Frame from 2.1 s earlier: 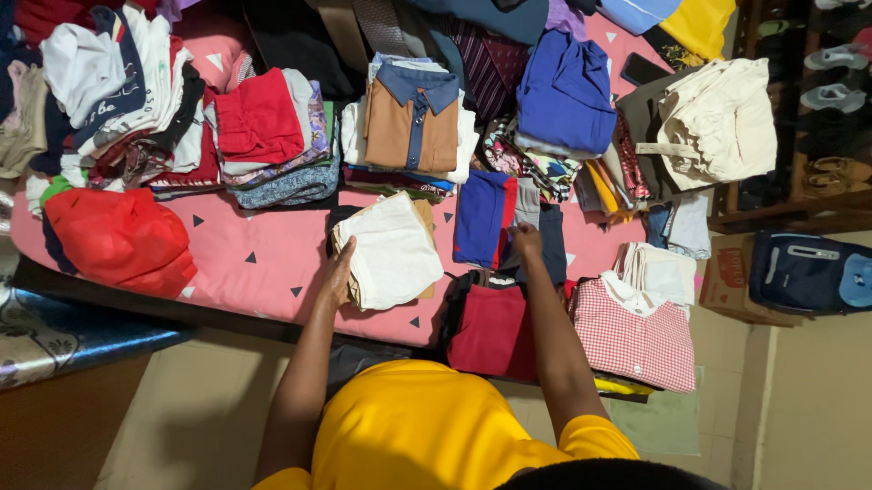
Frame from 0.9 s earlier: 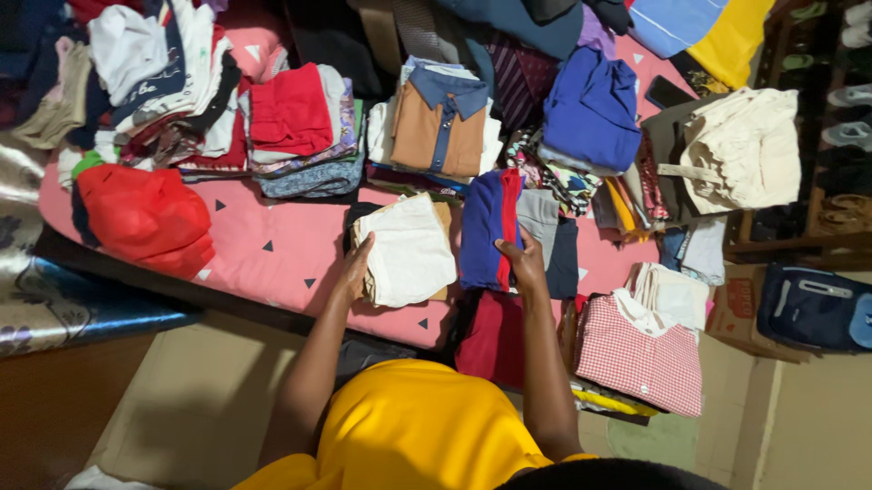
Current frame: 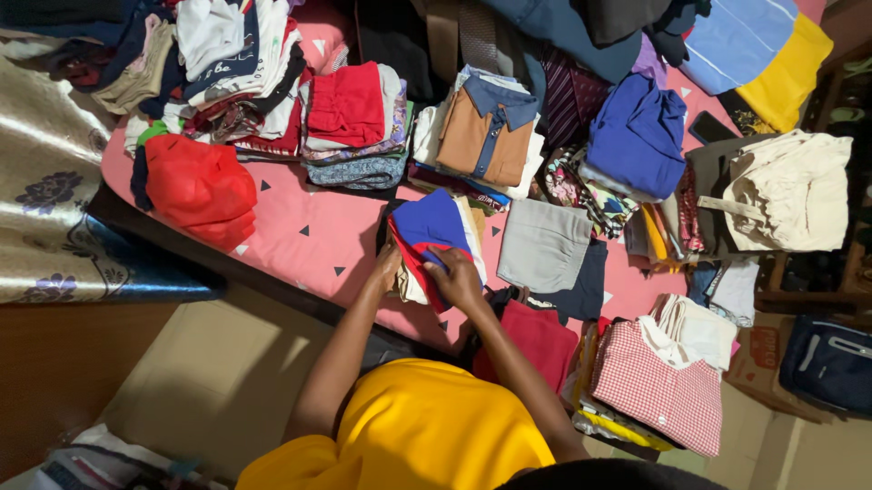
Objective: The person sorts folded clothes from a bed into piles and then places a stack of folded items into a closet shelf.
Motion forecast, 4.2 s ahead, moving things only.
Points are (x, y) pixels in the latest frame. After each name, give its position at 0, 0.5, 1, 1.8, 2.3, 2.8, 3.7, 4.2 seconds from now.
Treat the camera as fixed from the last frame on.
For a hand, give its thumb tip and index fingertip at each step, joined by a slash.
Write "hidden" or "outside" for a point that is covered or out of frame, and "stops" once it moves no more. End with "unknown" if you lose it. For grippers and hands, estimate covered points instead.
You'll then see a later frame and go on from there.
blue shorts with red stripe: (432, 237) (457, 239) (461, 240) (440, 235) (436, 235) (436, 249) (482, 248) (443, 251)
folded white and cream clothes: (411, 279) (411, 279) (411, 279) (411, 279) (411, 279) (409, 278) (424, 253) (408, 268)
left hand: (405, 228)/(397, 219) (405, 228)/(401, 222) (404, 228)/(400, 221) (407, 232)/(391, 221) (416, 239)/(396, 222) (413, 243)/(403, 225) (419, 238)/(409, 232) (410, 236)/(415, 235)
right hand: (428, 266)/(434, 245) (520, 227)/(513, 222) (508, 236)/(506, 219) (408, 266)/(421, 232) (417, 254)/(428, 221) (451, 246)/(457, 237) (498, 252)/(503, 219) (451, 251)/(455, 228)

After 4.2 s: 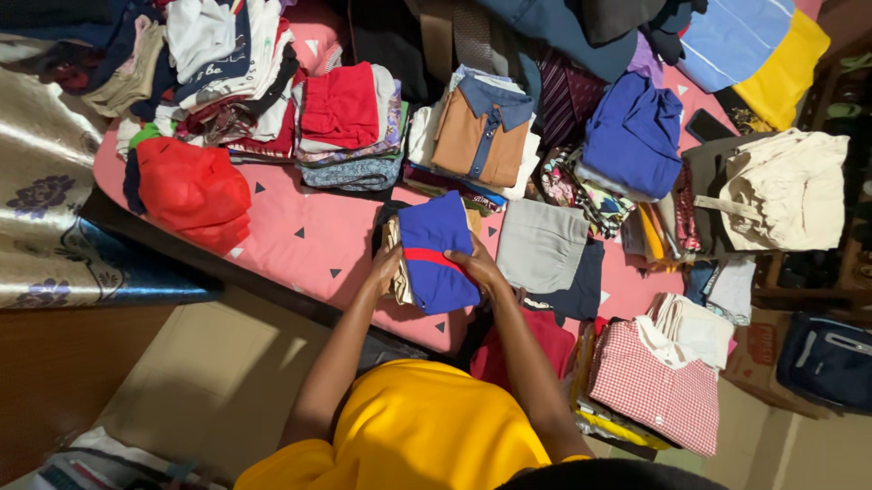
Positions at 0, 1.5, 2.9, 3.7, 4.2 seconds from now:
blue shorts with red stripe: (439, 253) (406, 249) (321, 247) (314, 231) (315, 236)
folded white and cream clothes: (403, 272) (434, 230) (351, 237) (345, 228) (348, 228)
left hand: (405, 238)/(411, 237) (386, 251)/(390, 248) (307, 235)/(292, 206) (335, 237)/(328, 199) (390, 260)/(389, 223)
right hand: (446, 253)/(451, 230) (510, 235)/(502, 222) (331, 259)/(358, 237) (367, 249)/(369, 239) (419, 286)/(421, 277)

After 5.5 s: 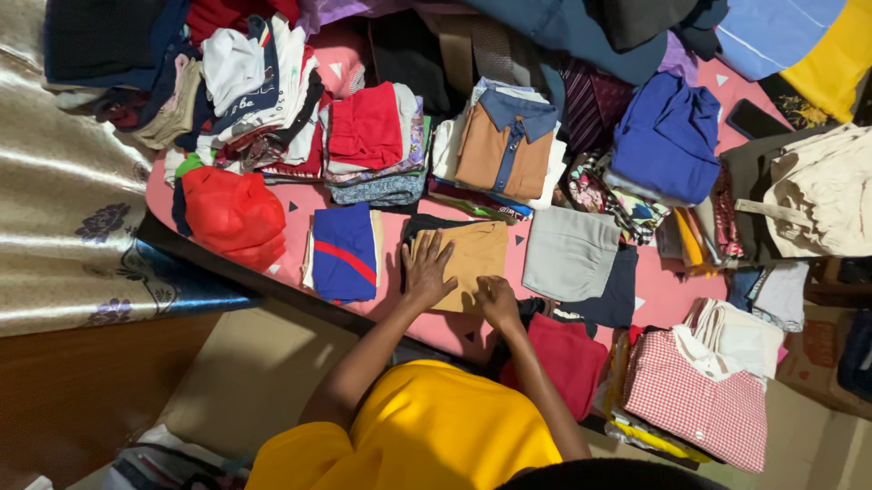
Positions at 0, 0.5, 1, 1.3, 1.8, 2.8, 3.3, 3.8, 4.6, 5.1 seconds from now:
folded tan shorts: (466, 265) (466, 265) (466, 265) (466, 265) (454, 266) (452, 264) (450, 265) (449, 265) (429, 276) (436, 270)
left hand: (456, 282)/(452, 241) (456, 281)/(451, 240) (455, 282)/(451, 240) (452, 281)/(442, 240) (433, 272)/(408, 245) (432, 268)/(416, 258) (431, 266)/(424, 254) (426, 259)/(423, 253) (398, 281)/(405, 273) (406, 281)/(415, 272)
right hand: (474, 290)/(480, 277) (484, 281)/(489, 272) (494, 281)/(505, 269) (494, 282)/(506, 270) (480, 285)/(492, 272) (478, 282)/(479, 271) (474, 275)/(500, 261) (473, 268)/(497, 264) (455, 280)/(482, 269) (489, 274)/(483, 267)

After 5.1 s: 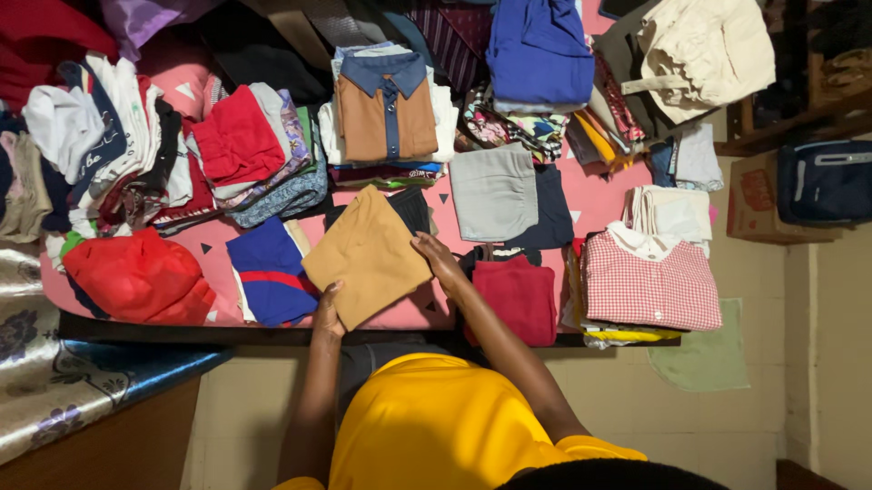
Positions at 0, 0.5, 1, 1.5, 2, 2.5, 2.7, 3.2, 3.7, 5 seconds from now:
red and black folded clothes stack: (514, 299) (514, 299) (514, 299) (515, 302) (515, 299) (507, 298) (503, 299) (499, 298) (498, 298) (483, 392)
left hand: (339, 278)/(349, 267) (361, 269)/(326, 260) (455, 292)/(420, 255) (493, 309)/(449, 270) (493, 303)/(451, 264) (487, 301)/(455, 260) (482, 301)/(453, 261) (477, 299)/(454, 262) (475, 285)/(469, 268) (472, 362)/(470, 355)
right hand: (417, 241)/(413, 237) (459, 267)/(468, 242) (530, 289)/(561, 261) (538, 296)/(567, 278) (537, 287)/(554, 280) (533, 286)/(537, 277) (531, 286)/(542, 276) (531, 289)/(530, 269) (537, 298)/(519, 293) (518, 432)/(506, 402)

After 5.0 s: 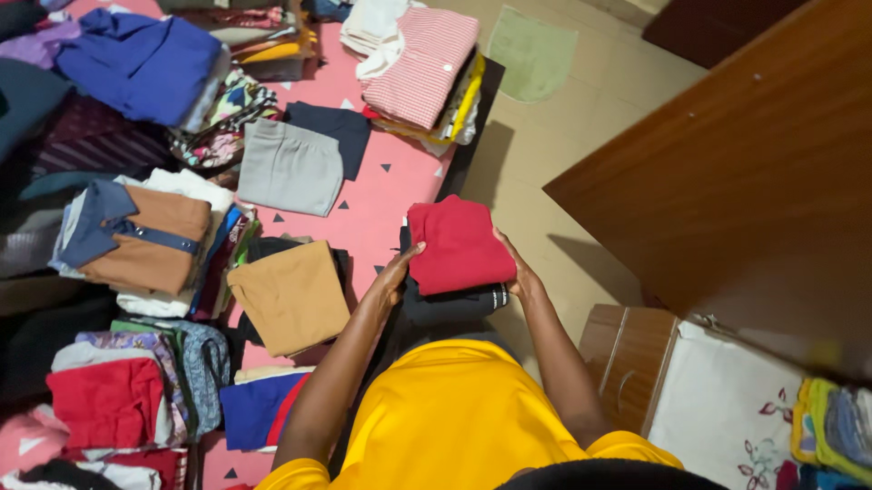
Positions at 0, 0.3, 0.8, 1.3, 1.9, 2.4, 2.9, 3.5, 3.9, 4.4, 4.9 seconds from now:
red and black folded clothes stack: (458, 248) (446, 240) (391, 206) (386, 198) (381, 191) (377, 184) (376, 188) (374, 229) stops
folded navy shorts: (335, 132) (335, 132) (335, 132) (335, 132) (332, 130) (330, 107) (367, 82) (388, 188) (387, 193) (384, 196) (380, 199)
left hand: (422, 246)/(426, 249) (411, 247)/(405, 236) (379, 237)/(358, 219) (379, 228)/(355, 225) (379, 223)/(347, 225) (379, 217)/(344, 219) (380, 218)/(332, 216) (367, 217)/(332, 204) (369, 206)/(332, 199) (353, 206)/(337, 193) (345, 209)/(338, 205)
right hand: (497, 228)/(477, 231) (482, 210)/(462, 215) (412, 169)/(400, 177) (388, 156)/(382, 167) (339, 132)/(342, 142) (343, 98)/(343, 114) (389, 68)/(393, 73) (436, 212)/(396, 208) (437, 215)/(399, 217) (419, 250)/(393, 224) (356, 216)/(349, 179)

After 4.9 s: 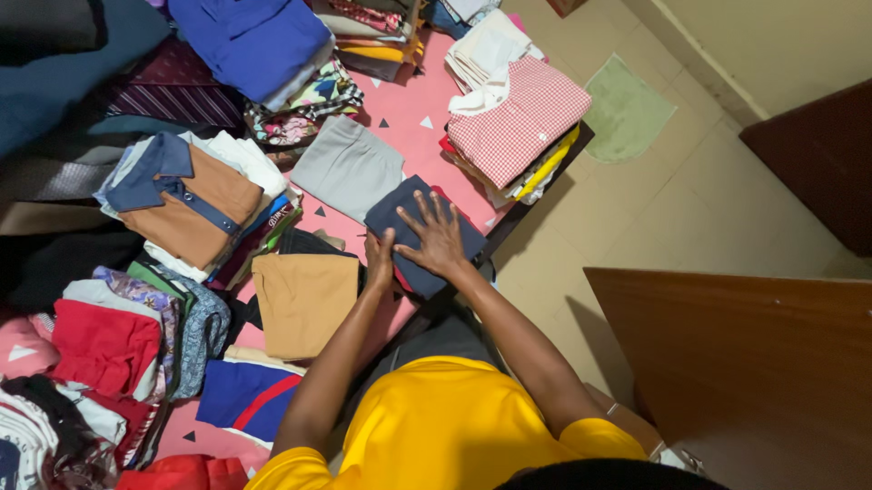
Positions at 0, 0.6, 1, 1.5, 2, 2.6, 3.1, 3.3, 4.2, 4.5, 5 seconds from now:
red and black folded clothes stack: (405, 278) (405, 278) (405, 278) (458, 212) (460, 212) (458, 214) (460, 217) (463, 217) (452, 216) (456, 217) (461, 217)
folded navy shorts: (424, 235) (419, 235) (425, 241) (427, 244) (429, 244) stops
left hand: (386, 231)/(380, 220) (395, 229)/(365, 219) (401, 216)/(383, 192) (407, 222)/(401, 198) (409, 224)/(405, 204) (403, 226)/(400, 210) (421, 222)/(406, 205) (428, 219)/(416, 204) (417, 222)/(400, 195) stops
right hand: (394, 248)/(401, 207) (393, 249)/(394, 207) (443, 242)/(465, 215) (459, 261)/(461, 253) (442, 260)/(443, 255) (444, 269)/(435, 264) (448, 272)/(435, 269) (453, 273)/(437, 268) (452, 267)/(443, 266) (452, 269)/(472, 263) (459, 263)/(446, 258)

